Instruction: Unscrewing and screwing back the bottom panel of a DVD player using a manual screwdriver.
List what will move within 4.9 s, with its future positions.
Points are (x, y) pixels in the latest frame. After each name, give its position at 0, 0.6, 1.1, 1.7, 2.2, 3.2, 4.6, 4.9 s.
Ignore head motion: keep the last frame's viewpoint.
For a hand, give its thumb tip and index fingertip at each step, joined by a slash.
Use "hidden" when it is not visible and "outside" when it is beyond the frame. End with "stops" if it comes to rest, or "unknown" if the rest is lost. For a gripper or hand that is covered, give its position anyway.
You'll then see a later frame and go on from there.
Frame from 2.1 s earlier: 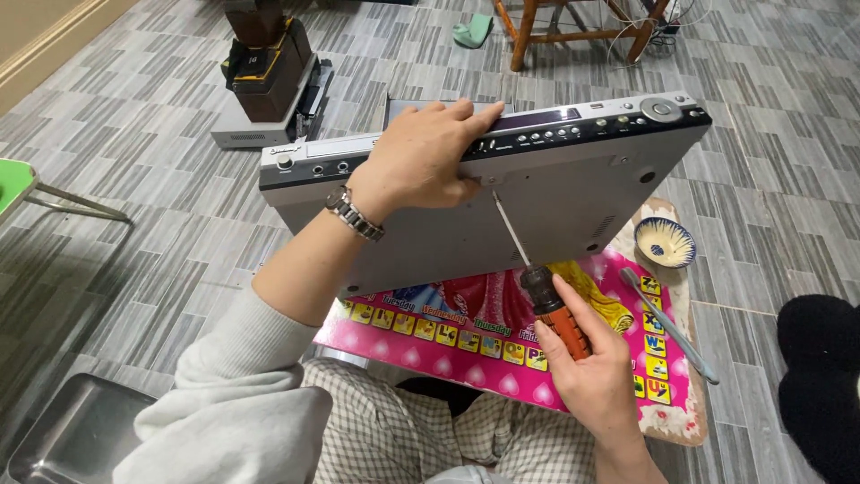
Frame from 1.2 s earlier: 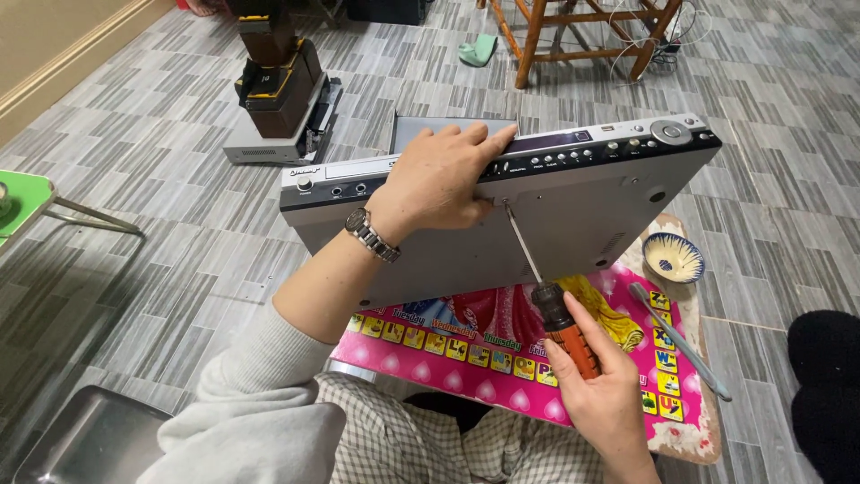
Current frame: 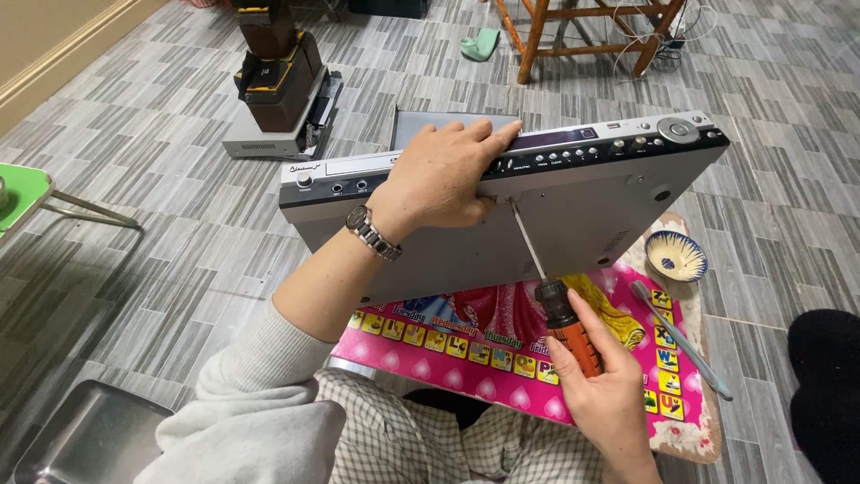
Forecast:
screwdriver with orange and black handle: (555, 300) (555, 300) (561, 300) (558, 306) (578, 299) (567, 303) (581, 308) (603, 295)
left hand: (481, 200)/(513, 119) (480, 200)/(514, 120) (488, 198)/(515, 123) (497, 201)/(514, 121) stops
right hand: (552, 352)/(570, 297) (556, 345)/(566, 300) (590, 334)/(565, 306) (570, 370)/(605, 333) (599, 362)/(619, 348) (573, 358)/(607, 328) (580, 353)/(600, 280) (647, 358)/(639, 307)

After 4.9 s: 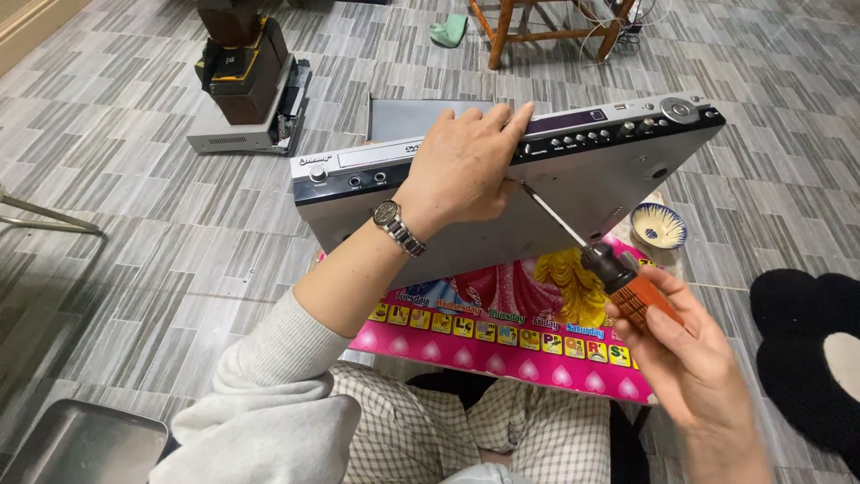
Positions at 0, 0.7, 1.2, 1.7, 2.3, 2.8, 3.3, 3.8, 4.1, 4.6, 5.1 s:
screwdriver with orange and black handle: (605, 263) (590, 272) (602, 261) (594, 262) (571, 269) (586, 274) (589, 267) (579, 272) (562, 279) (567, 277) (589, 267)
left hand: (502, 180)/(523, 100) (496, 175)/(516, 96) (501, 173)/(513, 100) (507, 168)/(517, 93) (505, 166)/(518, 89) (509, 172)/(521, 95) (518, 159)/(511, 98) (522, 155)/(516, 90) (520, 157)/(516, 91) (520, 151)/(513, 95) (521, 148)/(512, 92)
right hand: (651, 319)/(639, 273) (623, 320)/(639, 301) (661, 312)/(695, 276) (634, 308)/(654, 299) (605, 306)/(600, 275) (650, 313)/(627, 286) (671, 306)/(619, 297) (635, 304)/(611, 285) (580, 319)/(586, 291) (597, 316)/(582, 275) (622, 306)/(626, 285)

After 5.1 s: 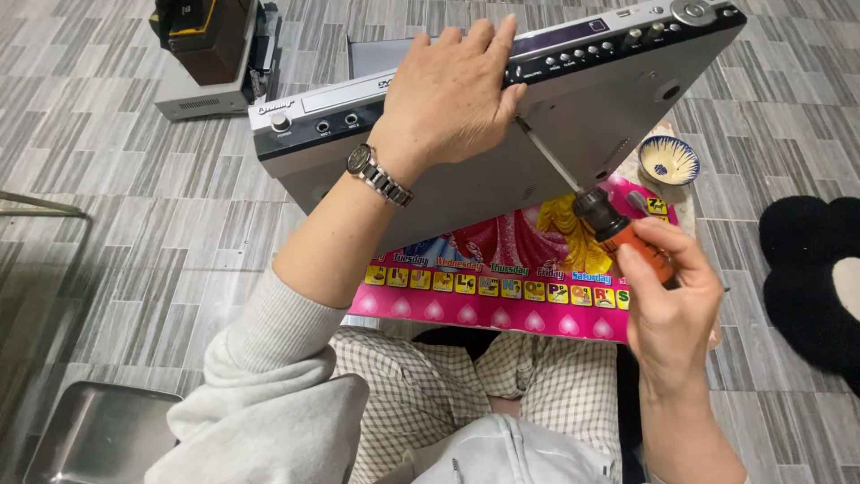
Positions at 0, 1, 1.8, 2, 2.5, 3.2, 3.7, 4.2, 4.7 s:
silver DVD player: (494, 141) (501, 144) (518, 139) (508, 137) (492, 138) (496, 138) (505, 136) (511, 137) (513, 136)
screwdriver with orange and black handle: (598, 212) (601, 230) (450, 27) (430, 17) (497, 358) (499, 298) (503, 235) (507, 214) (507, 213)
left hand: (516, 81)/(503, 12) (519, 81)/(512, 16) outside/(487, 6) outside (496, 320)/(503, 331) (521, 361)/(487, 274) (513, 279)/(510, 221) (511, 257)/(507, 203) (509, 257)/(506, 203)
right hand: (635, 252)/(639, 229) (634, 283)/(633, 215) (556, 39)/outside (537, 83)/(545, 21) (517, 74)/(542, 27) (511, 50)/(534, 15) (524, 16)/(536, 12) (522, 19)/(542, 19) (520, 23)/(543, 23)

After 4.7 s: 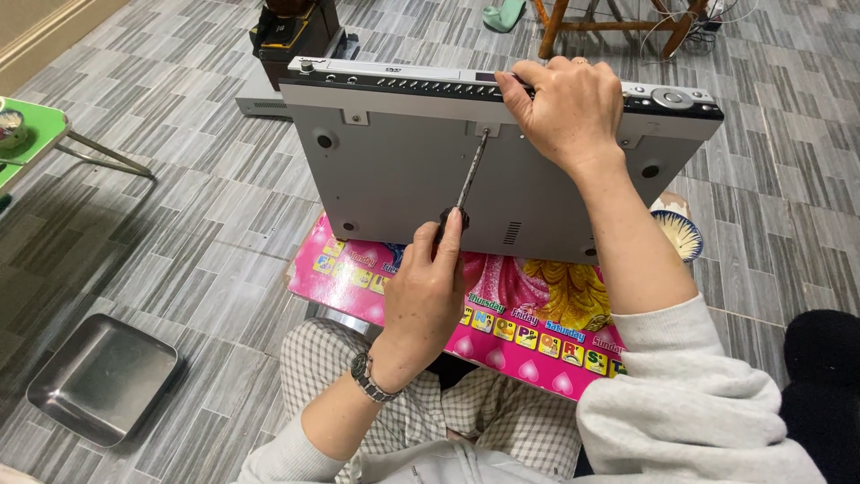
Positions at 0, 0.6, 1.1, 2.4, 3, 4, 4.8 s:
screwdriver with orange and black handle: (454, 222) (471, 212) (452, 205) (489, 189) (488, 187) (441, 194) (487, 200)
left hand: (453, 262)/(452, 211) (439, 229)/(441, 227) (424, 228)/(406, 207) (422, 201)/(412, 227) (428, 217)/(419, 195) (450, 217)/(427, 210) (456, 218)/(430, 220)
right hand: (495, 74)/(524, 80) (489, 78)/(521, 78) (486, 79)/(527, 77) (482, 82)/(522, 87) (485, 85)/(525, 91) (476, 129)/(522, 67) (480, 141)/(522, 88)

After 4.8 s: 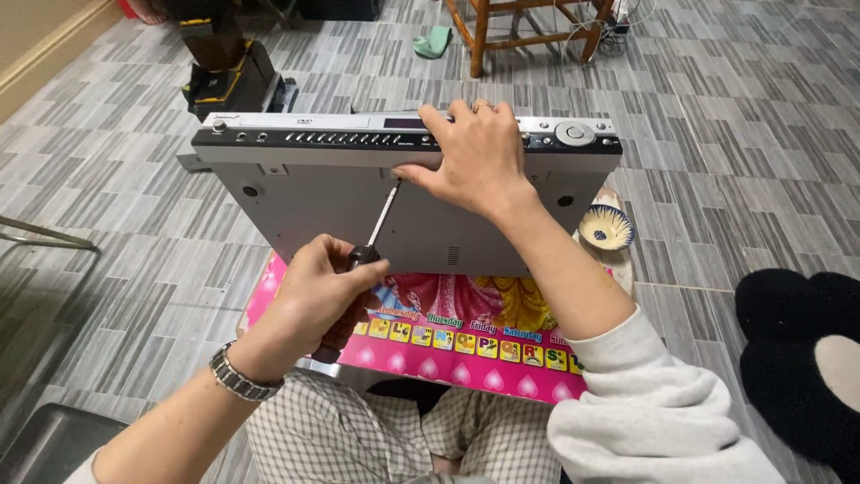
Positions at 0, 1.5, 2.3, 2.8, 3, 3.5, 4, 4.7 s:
screwdriver with orange and black handle: (361, 259) (407, 312) (419, 301) (428, 300) (419, 297) stops
left hand: (382, 256)/(360, 261) (403, 319)/(403, 304) (418, 306)/(424, 272) (426, 316)/(426, 272) (425, 290)/(426, 262) (391, 183)/(390, 171) (399, 173)/(400, 167) (409, 167)/(398, 174)
right hand: (400, 173)/(429, 117) (404, 165)/(433, 105) (407, 168)/(438, 109) (407, 166)/(441, 105) (414, 163)/(449, 102) (413, 148)/(440, 107) (400, 154)/(437, 106) (401, 156)/(441, 118)

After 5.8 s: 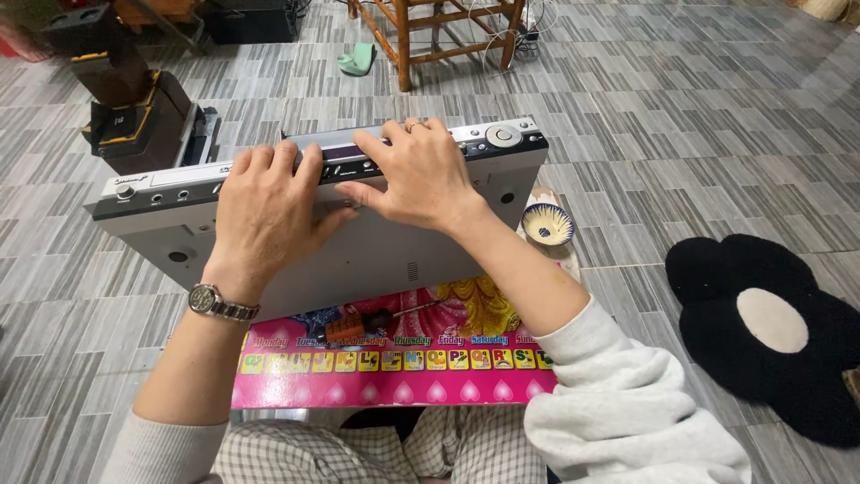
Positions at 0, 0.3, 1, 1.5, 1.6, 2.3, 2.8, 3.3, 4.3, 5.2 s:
left hand: (347, 209)/(312, 148) (347, 206)/(314, 150) (342, 199)/(311, 155) (343, 208)/(324, 145) (348, 211)/(322, 147) (366, 203)/(320, 144) stops
right hand: (338, 189)/(363, 140) (339, 189)/(363, 140) (340, 189)/(361, 140) (352, 218)/(365, 206) (352, 218)/(367, 209) (360, 209)/(369, 209) (359, 209)/(365, 212) (357, 211)/(367, 214) (359, 213)/(364, 214) (364, 215)/(374, 212)

